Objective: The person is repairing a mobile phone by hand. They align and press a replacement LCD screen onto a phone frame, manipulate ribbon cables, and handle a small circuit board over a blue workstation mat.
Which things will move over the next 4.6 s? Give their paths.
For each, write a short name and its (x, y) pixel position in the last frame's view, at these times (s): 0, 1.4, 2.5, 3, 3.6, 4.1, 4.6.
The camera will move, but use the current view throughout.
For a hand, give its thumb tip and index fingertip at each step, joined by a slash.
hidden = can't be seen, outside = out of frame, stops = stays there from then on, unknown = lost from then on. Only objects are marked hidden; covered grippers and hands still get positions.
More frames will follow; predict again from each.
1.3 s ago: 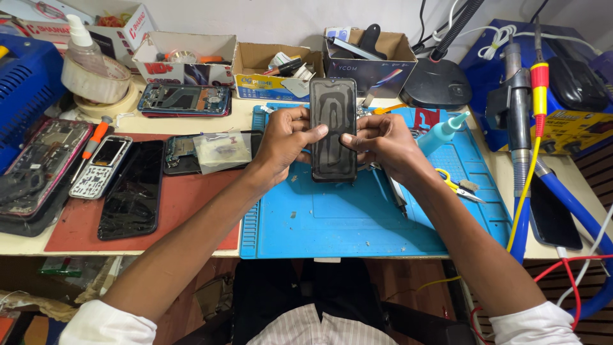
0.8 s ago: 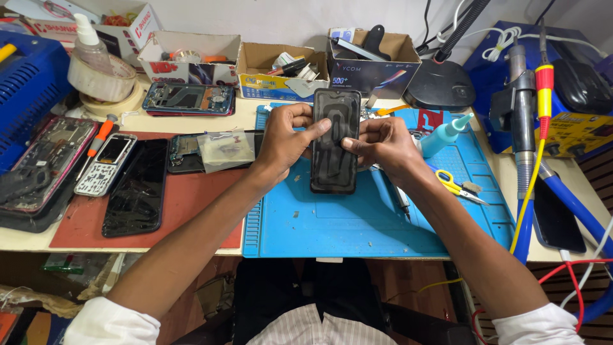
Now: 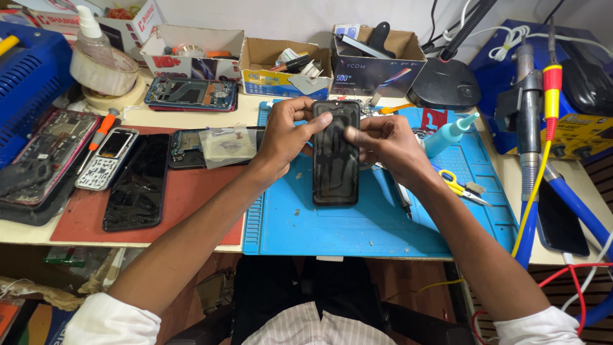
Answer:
phone frame with black LCD screen: (336, 153) (340, 164) (342, 175) (343, 176) (341, 171) (342, 164) (340, 148)
left hand: (330, 116)/(330, 115) (335, 118)/(335, 125) (339, 125)/(342, 130) (342, 122)/(345, 131) (341, 139)/(344, 127) (339, 131)/(342, 117) (340, 142)/(338, 131)
right hand: (348, 134)/(347, 138) (359, 122)/(356, 121) (355, 126)/(351, 125) (353, 128)/(352, 125) (359, 128)/(356, 127) (357, 132)/(356, 130) (355, 137)/(351, 126)

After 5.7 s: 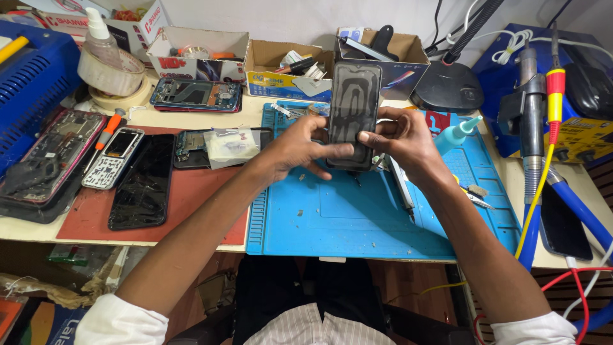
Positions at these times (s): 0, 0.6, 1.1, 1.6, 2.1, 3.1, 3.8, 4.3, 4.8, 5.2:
phone frame with black LCD screen: (353, 116) (342, 100) (339, 99) (341, 101) (341, 101) (342, 99) (320, 128) (317, 136) (332, 142) (339, 151)
left hand: (347, 151)/(345, 135) (341, 145)/(340, 125) (343, 141)/(340, 123) (341, 146)/(342, 124) (341, 148)/(341, 128) (343, 145)/(342, 125) (259, 84)/(298, 91) (253, 82)/(302, 88) (323, 101)/(327, 106) (334, 110)/(338, 116)
right hand: (360, 138)/(361, 120) (354, 139)/(352, 123) (353, 145)/(354, 128) (354, 146)/(356, 127) (353, 147)/(350, 127) (353, 150)/(355, 131) (345, 174)/(343, 166) (347, 176)/(343, 171) (351, 184)/(346, 178) (358, 163)/(364, 167)

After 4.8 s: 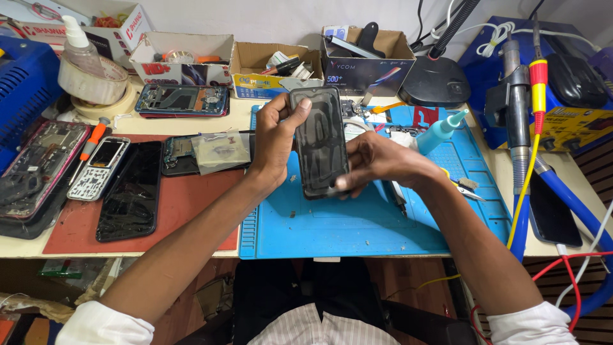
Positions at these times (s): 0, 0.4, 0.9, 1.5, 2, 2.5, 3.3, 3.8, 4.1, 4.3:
phone frame with black LCD screen: (320, 143) (327, 152) (328, 158) (327, 161) (329, 165) (328, 148) (303, 139) (310, 142) (322, 128) (341, 119)
left hand: (309, 103)/(313, 107) (320, 112)/(325, 117) (326, 116)/(332, 124) (330, 124)/(334, 125) (333, 127)/(338, 129) (318, 107)/(326, 111) (267, 81)/(326, 87) (276, 86)/(334, 83) (301, 92)/(334, 107) (308, 105)/(328, 94)
right hand: (340, 184)/(336, 178) (347, 163)/(353, 167) (353, 136)/(352, 147) (367, 115)/(355, 124) (372, 104)/(366, 111) (369, 107)/(376, 128) (343, 126)/(338, 132) (341, 140)/(334, 146) (344, 136)/(338, 133) (352, 133)/(337, 133)

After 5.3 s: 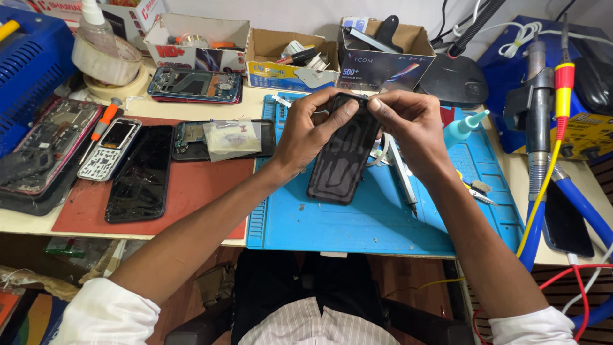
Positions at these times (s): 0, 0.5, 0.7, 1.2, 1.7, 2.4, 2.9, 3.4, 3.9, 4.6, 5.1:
phone frame with black LCD screen: (344, 149) (343, 151) (350, 147) (353, 141) (347, 123) (356, 110) (357, 103) (349, 96) (349, 94) (328, 99) (338, 108)
left hand: (353, 107)/(358, 103) (352, 104)/(356, 104) (350, 110)/(350, 99) (338, 100)/(344, 94) (341, 124)/(341, 106) (343, 143)/(341, 127) (346, 134)/(343, 119) (340, 138)/(338, 113) (340, 138)/(337, 110) (323, 86)/(345, 84) (310, 84)/(359, 93)
right hand: (374, 107)/(366, 108) (369, 110)/(367, 110) (378, 104)/(376, 105) (370, 120)/(368, 109) (369, 123)/(365, 114) (374, 116)/(365, 116) (362, 140)/(364, 118) (360, 135)/(364, 115) (359, 140)/(365, 121) (345, 151)/(344, 132) (381, 105)/(371, 106)

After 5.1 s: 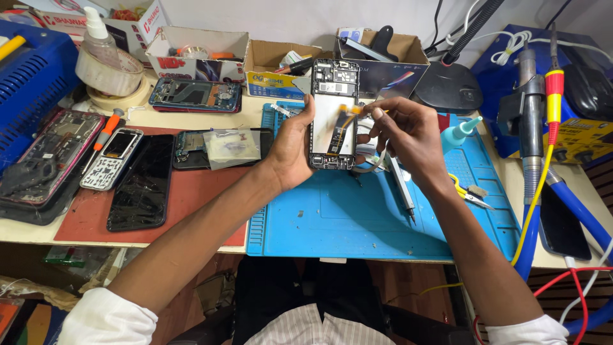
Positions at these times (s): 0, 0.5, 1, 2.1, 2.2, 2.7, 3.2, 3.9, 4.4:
phone frame with black LCD screen: (334, 114) (322, 109) (315, 109) (319, 118) (318, 117) (309, 110) (308, 106) (312, 101) (323, 103)
white and red glue tube: hidden (365, 141) (365, 141) (369, 131) (376, 121) (381, 105) (365, 115) (362, 123) (369, 140)
thin white tape ring: (363, 147) (363, 147) (362, 145) (332, 169) stops
left hand: (306, 91)/(355, 99) (323, 111)/(343, 97) (333, 117)/(342, 104) (332, 133)/(341, 119) (332, 133)/(340, 118) (332, 125)/(337, 112) (339, 124)/(339, 106) (349, 130)/(341, 109) (348, 134)/(347, 115)
right hand: (376, 110)/(366, 111) (384, 118)/(379, 106) (372, 130)/(375, 115) (370, 141)/(361, 121) (378, 127)/(371, 109) (401, 97)/(389, 83) (377, 108)/(371, 99) (365, 118)/(366, 104) (387, 110)/(390, 104)

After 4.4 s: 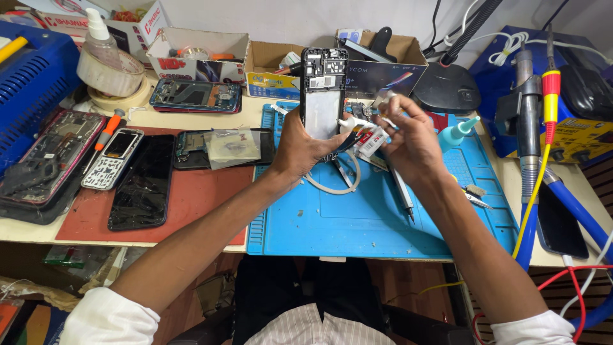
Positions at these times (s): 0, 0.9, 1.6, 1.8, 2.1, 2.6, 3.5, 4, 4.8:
phone frame with black LCD screen: (323, 103) (318, 104) (307, 93) (308, 92) (319, 105) (312, 107) (318, 105) (330, 110) (333, 117)
white and red glue tube: (369, 140) (364, 135) (354, 125) (352, 123) (363, 106) (352, 106) (353, 110) (386, 100) (380, 112)
thin white stick: (389, 123) (393, 108) (366, 131) (358, 137) (362, 129) hidden hidden hidden hidden
left hand: (348, 134)/(347, 115) (343, 133)/(340, 114) (338, 122)/(331, 104) (342, 119)/(335, 102) (350, 132)/(342, 115) (340, 130)/(338, 113) (345, 127)/(343, 108) (344, 141)/(351, 106) (344, 152)/(356, 118)
right hand: (387, 110)/(389, 104) (380, 118)/(384, 105) (363, 132)/(357, 116) (358, 144)/(353, 129) (358, 135)/(364, 124) (349, 140)/(351, 117) (358, 128)/(374, 107) (394, 101)/(384, 95) (384, 112)/(380, 100)

